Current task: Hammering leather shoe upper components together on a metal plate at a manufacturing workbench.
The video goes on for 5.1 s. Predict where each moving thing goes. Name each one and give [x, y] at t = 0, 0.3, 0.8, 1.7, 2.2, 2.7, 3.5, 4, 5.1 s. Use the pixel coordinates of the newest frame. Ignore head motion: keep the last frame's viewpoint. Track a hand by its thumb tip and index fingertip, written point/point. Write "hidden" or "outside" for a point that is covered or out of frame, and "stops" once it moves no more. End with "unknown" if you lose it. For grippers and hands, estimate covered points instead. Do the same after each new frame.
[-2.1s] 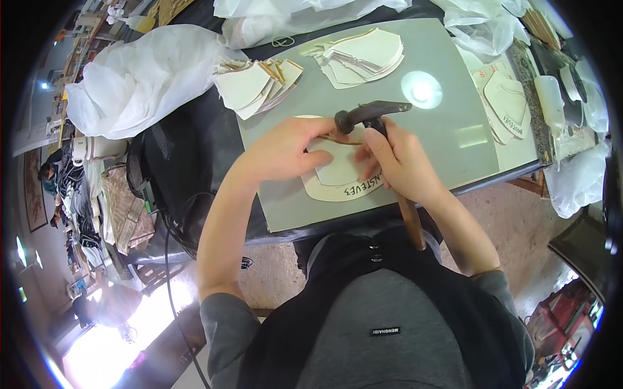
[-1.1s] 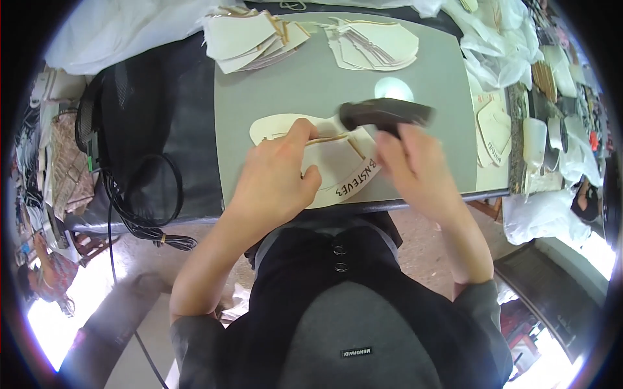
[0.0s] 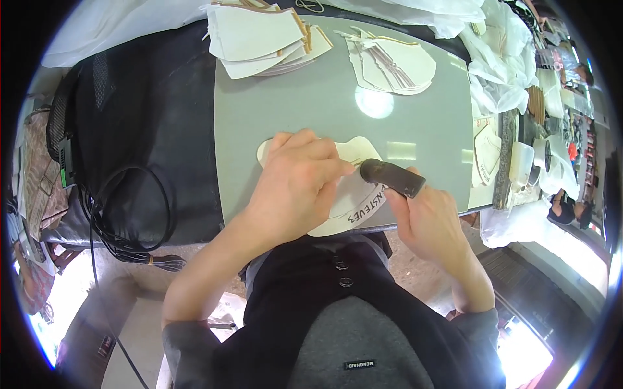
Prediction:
hammer with wooden handle: [404, 186] [405, 180] [396, 182] [387, 188] [380, 189] [373, 186] [367, 180] [350, 174] [366, 152]
white leather upper piece with tan edge: [343, 189] [348, 189] [350, 190] [331, 191] [328, 193] [327, 191] [325, 190] [322, 190] [320, 189]
left hand: [327, 181]/[346, 171] [328, 196]/[351, 176] [325, 196]/[349, 175] [301, 185]/[322, 169] [304, 183]/[321, 167] [299, 185]/[315, 169] [298, 203]/[299, 176] [298, 205]/[299, 176] [291, 198]/[284, 182]
right hand: [384, 192]/[403, 188] [387, 187]/[406, 183] [382, 192]/[399, 185] [379, 199]/[392, 186] [369, 198]/[381, 183] [364, 198]/[372, 182] [357, 192]/[371, 182] [343, 185]/[362, 174] [337, 166]/[355, 154]

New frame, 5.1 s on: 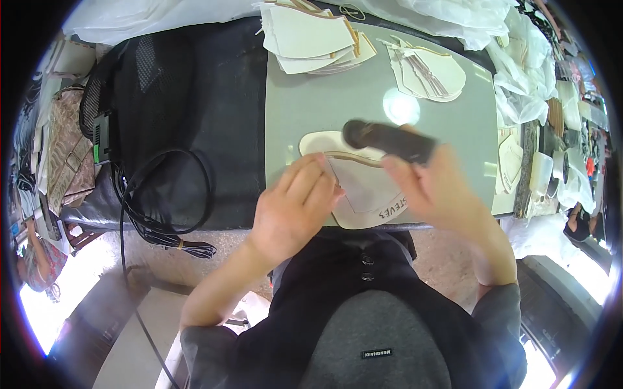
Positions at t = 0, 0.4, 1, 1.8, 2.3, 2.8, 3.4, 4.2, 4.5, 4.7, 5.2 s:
hammer with wooden handle: [407, 150] [406, 184] [397, 188] [393, 187] [392, 185] [393, 186] [408, 176] [395, 169] [395, 172] [396, 171] [383, 171]
left hand: [332, 191]/[329, 174] [338, 166]/[352, 151] [333, 150]/[340, 143] [330, 166]/[342, 155] [339, 156]/[343, 146] [337, 151]/[348, 145] [318, 167]/[346, 155] [340, 162]/[351, 151] [343, 150]/[352, 145] [330, 165]/[351, 156] [328, 171]/[344, 157]
right hand: [381, 161]/[396, 152] [394, 194]/[404, 178] [386, 192]/[403, 182] [383, 190]/[406, 185] [383, 189]/[405, 184] [383, 190]/[406, 184] [396, 187]/[404, 172] [390, 175]/[396, 164] [387, 179]/[401, 172] [385, 179]/[400, 172] [377, 176]/[399, 172]

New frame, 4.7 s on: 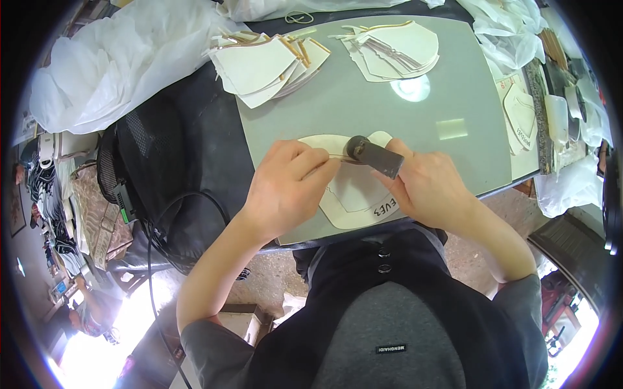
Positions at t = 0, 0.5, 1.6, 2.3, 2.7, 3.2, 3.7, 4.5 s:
hammer with wooden handle: [389, 163] [371, 169] [368, 152] [367, 165] [359, 144] [415, 167] [418, 181] [409, 167]
cream template marked BNSTEVE3: [352, 179] [352, 179] [349, 181] [346, 185] [346, 186] [347, 191] [347, 186] [351, 171]
left hand: [321, 176]/[336, 164] [321, 182]/[330, 166] [325, 195]/[319, 175] [321, 194]/[310, 178] [320, 194]/[297, 177] [303, 181]/[297, 160] [326, 197]/[317, 190] [327, 190]/[319, 181]
right hand: [379, 175]/[395, 163] [365, 177]/[390, 166] [354, 169]/[377, 149] [362, 172]/[385, 154] [346, 167]/[370, 150] [400, 182]/[412, 171] [395, 154]/[392, 169] [364, 169]/[382, 153]

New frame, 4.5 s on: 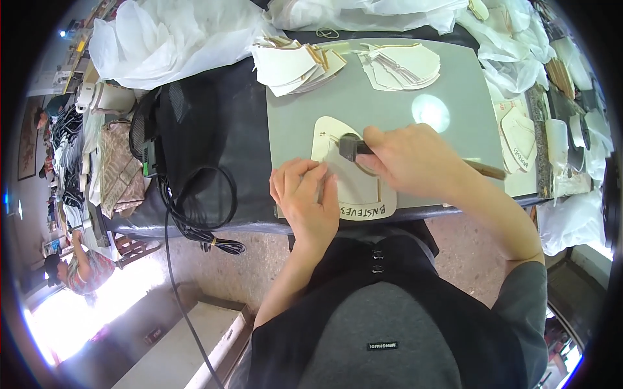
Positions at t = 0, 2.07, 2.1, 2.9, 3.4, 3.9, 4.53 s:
hammer with wooden handle: [401, 159] [449, 126] [448, 123] [468, 142] [469, 136] stops
white leather upper piece with tan edge: [350, 177] [382, 128] [382, 127] [369, 95] [399, 127] [400, 132] [408, 42]
left hand: [331, 178]/[325, 167] [396, 100]/[393, 98] [396, 100]/[392, 98] [369, 76]/[363, 74] [384, 114]/[374, 106] [368, 113]/[377, 106] [264, 48]/[242, 32]
right hand: [363, 159]/[382, 150] [429, 122]/[446, 131] [426, 124]/[443, 133] [449, 121]/[461, 124] [422, 122]/[410, 104] [452, 96]/[407, 99] [465, 118]/[441, 103]

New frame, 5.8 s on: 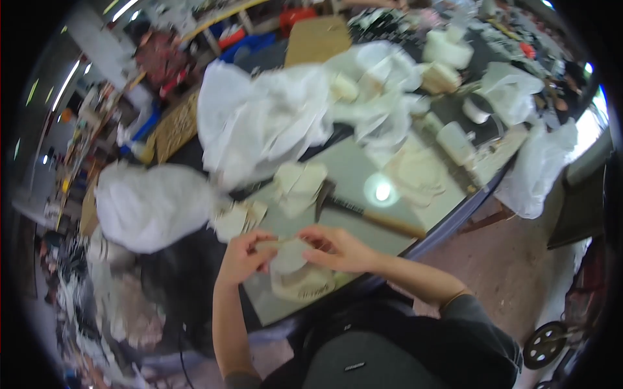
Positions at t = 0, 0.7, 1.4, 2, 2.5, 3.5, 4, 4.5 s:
hammer with wooden handle: [362, 212] [362, 212] [362, 212] [362, 212] [362, 212] [362, 212] [362, 212] [349, 232]
cream template marked BNSTEVE3: [301, 275] [301, 258] stops
white leather upper piece with tan edge: [289, 256] [291, 269] [303, 261] [303, 261] [305, 264] [312, 265] stops
left hand: [272, 248]/[273, 239] [275, 265]/[277, 254] [293, 256]/[293, 248] [295, 259]/[293, 249] [298, 264]/[290, 251] [304, 269]/[312, 257] stops
right hand: [308, 256]/[300, 235] [341, 266]/[335, 253] [340, 268]/[332, 251] [340, 267]/[323, 260] [337, 264]/[320, 254] [341, 260]/[321, 246] [346, 217]/[332, 202] [339, 241]/[346, 231]

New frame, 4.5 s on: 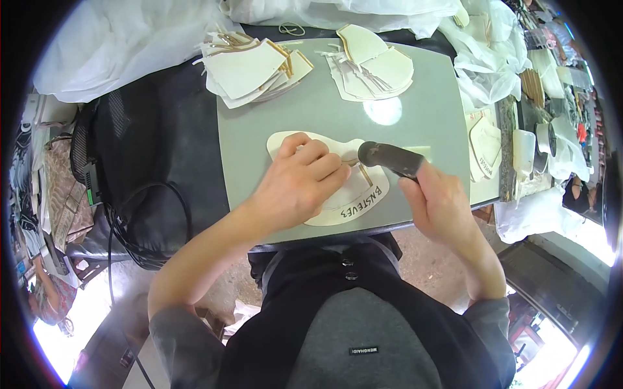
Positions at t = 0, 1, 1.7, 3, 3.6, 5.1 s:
hammer with wooden handle: [409, 168] [389, 179] [380, 179] [391, 166] [365, 169] [370, 153]
left hand: [324, 182]/[345, 172] [312, 181]/[332, 165] [310, 179]/[327, 163] [304, 185]/[308, 165] [309, 196]/[309, 171] [301, 181]/[301, 161]
right hand: [402, 179]/[414, 170] [381, 192]/[404, 190] [374, 191]/[394, 187] [373, 182]/[392, 173] [356, 184]/[379, 177] [349, 176]/[374, 169]

